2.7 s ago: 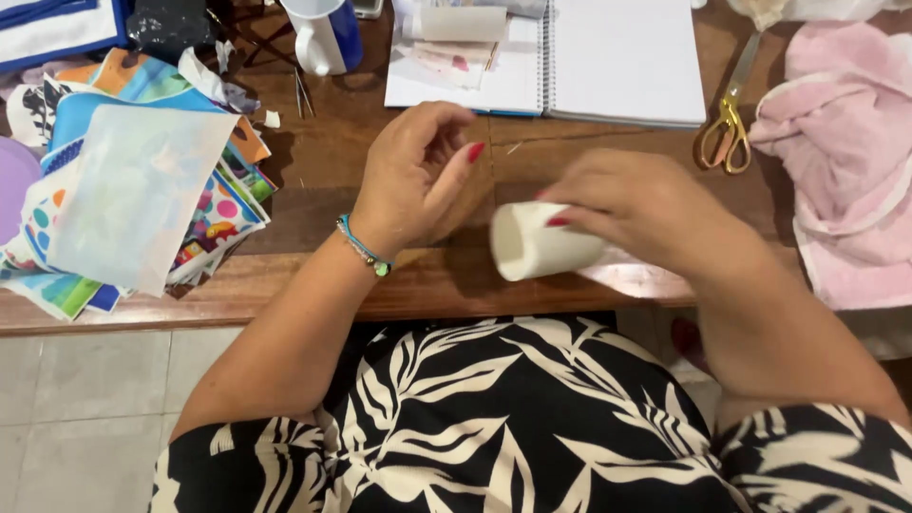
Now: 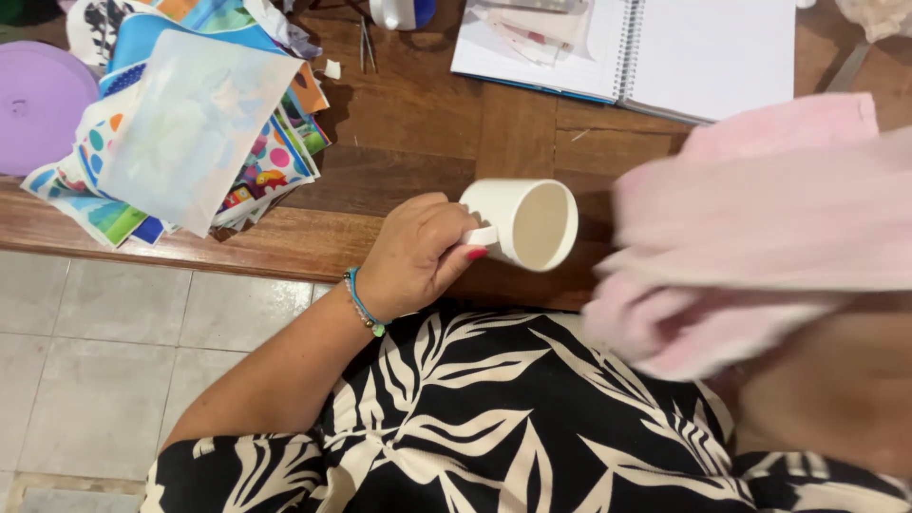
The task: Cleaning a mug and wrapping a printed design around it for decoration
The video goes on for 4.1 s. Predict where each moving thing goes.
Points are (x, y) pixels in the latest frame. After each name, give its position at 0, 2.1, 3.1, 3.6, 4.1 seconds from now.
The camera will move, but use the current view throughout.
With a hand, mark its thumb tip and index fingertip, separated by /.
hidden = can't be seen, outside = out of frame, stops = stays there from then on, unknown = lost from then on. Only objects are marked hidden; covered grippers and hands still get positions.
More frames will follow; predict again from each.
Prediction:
plain white mug: (520, 222) (604, 282) (571, 361) (579, 314) (549, 306)
pink towel: hidden (720, 279) (654, 322) (672, 243) (650, 258)
left hand: (485, 248)/(475, 239) (561, 321)/(625, 225) (562, 322)/(612, 299) (560, 285)/(606, 273) (530, 247)/(574, 229)

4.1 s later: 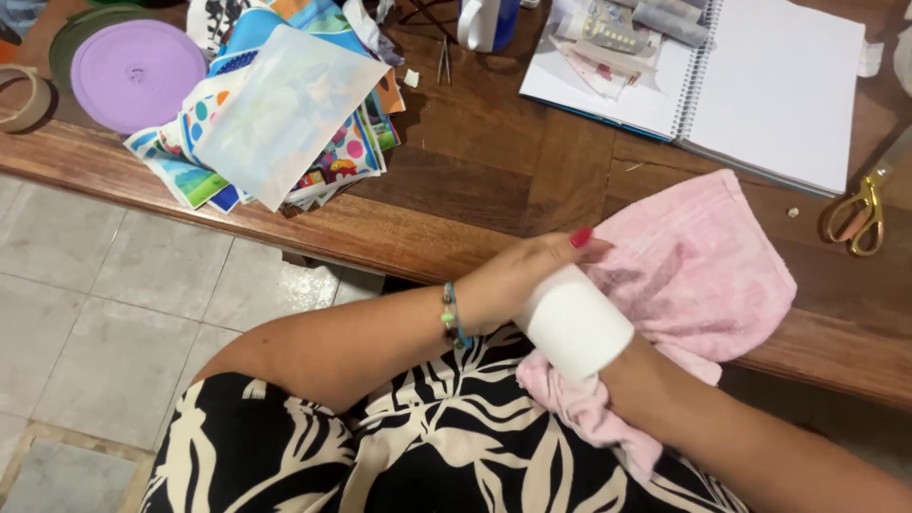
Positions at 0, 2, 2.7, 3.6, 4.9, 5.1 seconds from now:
plain white mug: (577, 322) (562, 259) (574, 310) (575, 318) (536, 285) (458, 236)
pink towel: (684, 285) (673, 368) (651, 373) (657, 379) (605, 359) (598, 341)
left hand: (578, 252)/(616, 246) (534, 168)/(597, 188) (574, 312)/(622, 258) (562, 332)/(619, 269) (543, 238)/(556, 225) (430, 175)/(471, 174)
right hand: (601, 350)/(585, 360) (706, 410)/(730, 341) (556, 331)/(550, 296) (592, 338)/(585, 315) (617, 319)/(606, 299) (616, 316)/(603, 298)

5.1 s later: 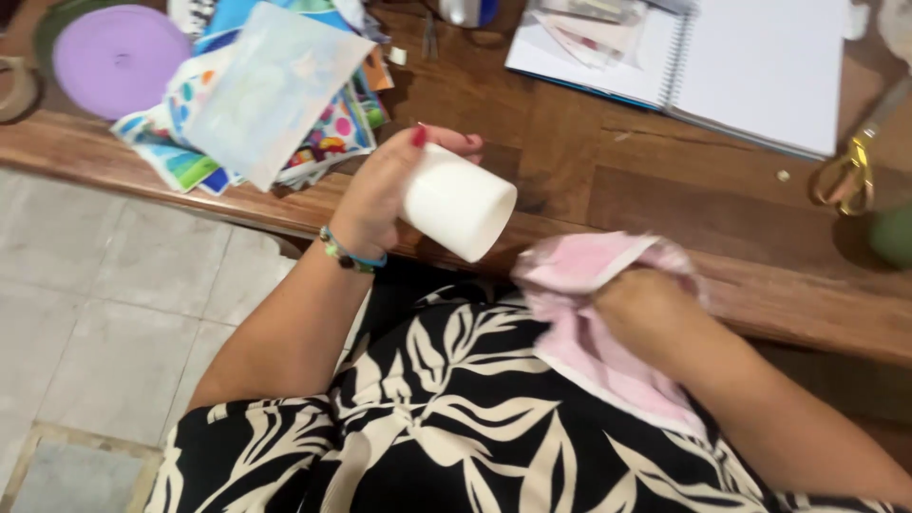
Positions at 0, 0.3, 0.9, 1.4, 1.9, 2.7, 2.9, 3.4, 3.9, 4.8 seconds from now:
plain white mug: (456, 202) (405, 206) (471, 241) (551, 207) (533, 176) (522, 169) (515, 165) (483, 155) (528, 203) (526, 182)
pink towel: (598, 306) (603, 311) (560, 271) (596, 265) (581, 266) (629, 258) (632, 260) (527, 207) (598, 209) (554, 231)
left hand: (425, 139)/(467, 140) (323, 131)/(400, 139) (406, 148)/(488, 181) (462, 154)/(482, 140) (521, 224)/(512, 217) (499, 179)/(481, 191) (482, 164)/(458, 178) (463, 166)/(452, 185) (477, 160)/(471, 182) (502, 184)/(478, 201)
right hand: (615, 281)/(602, 264) (622, 283)/(599, 265) (551, 266)/(569, 240) (616, 208)/(624, 188) (598, 234)/(611, 213) (678, 225)/(711, 194) (708, 205)/(719, 172) (508, 182)/(505, 108) (499, 171)/(526, 101) (529, 200)/(569, 155)

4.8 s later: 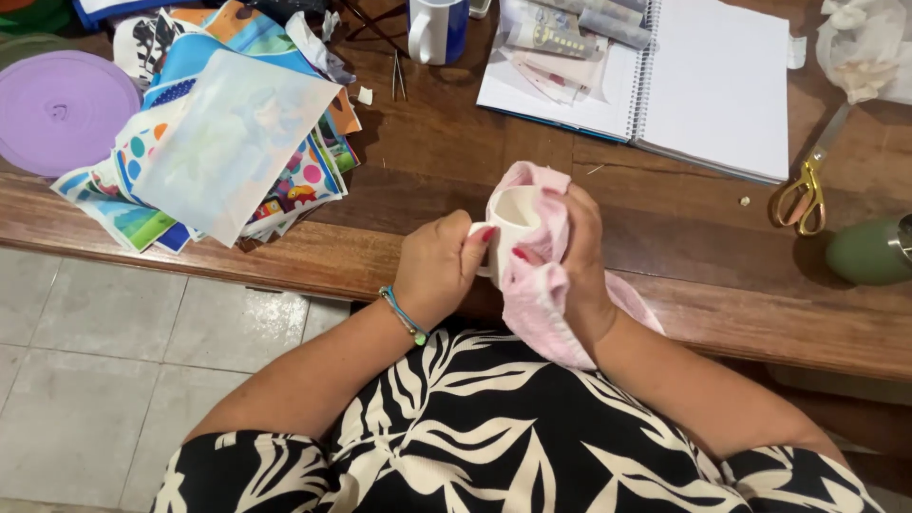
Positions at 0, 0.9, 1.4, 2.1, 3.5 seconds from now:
plain white mug: (513, 228) (524, 244) (532, 265) (466, 236) (431, 217)
pink towel: (544, 278) (622, 290) (612, 289) (663, 330) (773, 297)
left hand: (489, 231)/(465, 248) (497, 249)/(468, 256) (504, 276)/(467, 270) (416, 225)/(406, 243) (362, 202)/(378, 222)
right hand: (517, 247)/(555, 202) (517, 257)/(532, 250) (526, 259)/(519, 241) (630, 331)/(619, 307) (751, 231)/(744, 220)

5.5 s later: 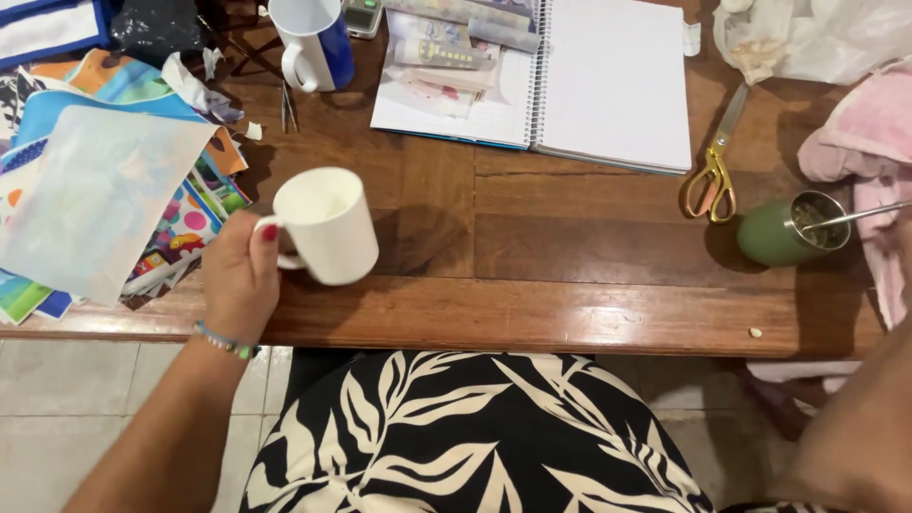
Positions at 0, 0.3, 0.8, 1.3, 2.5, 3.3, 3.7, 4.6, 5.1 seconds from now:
plain white mug: (326, 225) (331, 154) (331, 145) (330, 136) stops
green mate cup with metal straw: (791, 229) (791, 229) (791, 229) (786, 242) (540, 253) (485, 286) (482, 286) (474, 288) (474, 288)
left hand: (265, 220)/(272, 241) (291, 162)/(270, 174) (295, 162)/(276, 167) (304, 233)/(284, 211) (314, 251)/(301, 265) (436, 183)/(434, 95) (313, 391)/(325, 391) (261, 387)/(249, 420) (492, 111)/(493, 106)

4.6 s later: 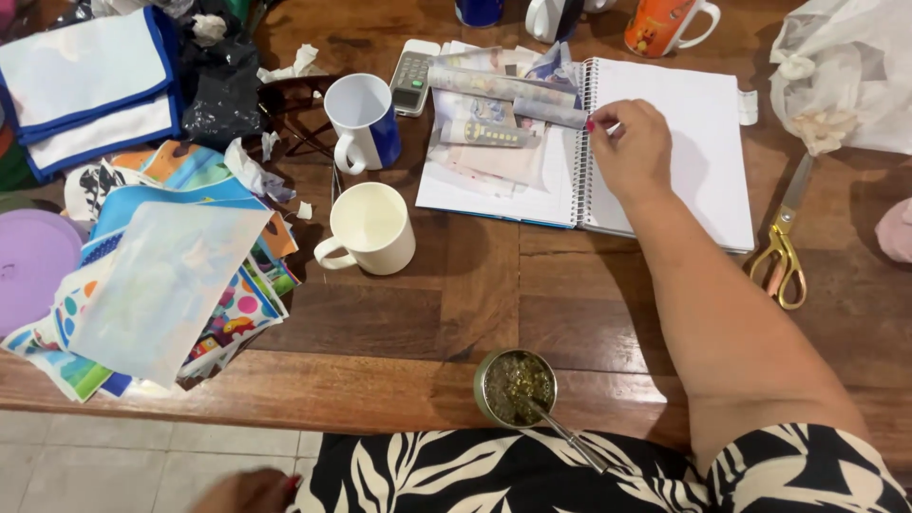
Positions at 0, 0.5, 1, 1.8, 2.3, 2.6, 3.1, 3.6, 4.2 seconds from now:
rolled printed design sheets: (524, 95) (525, 94) (524, 108) (504, 91) (507, 93) (545, 100) (631, 131) (662, 122) (646, 136)
left hand: (299, 474)/(286, 507) (540, 228)/(539, 217) (549, 167)/(548, 143) (546, 188)/(516, 154) (537, 216)/(510, 172) stops
right hand: (599, 129)/(594, 123) (566, 137)/(584, 117) (597, 110)/(603, 106) (537, 119)/(556, 99) (544, 123)/(551, 105) (584, 128)/(588, 114) (663, 165)/(678, 148) (708, 134)/(714, 131) (708, 105)/(717, 130)

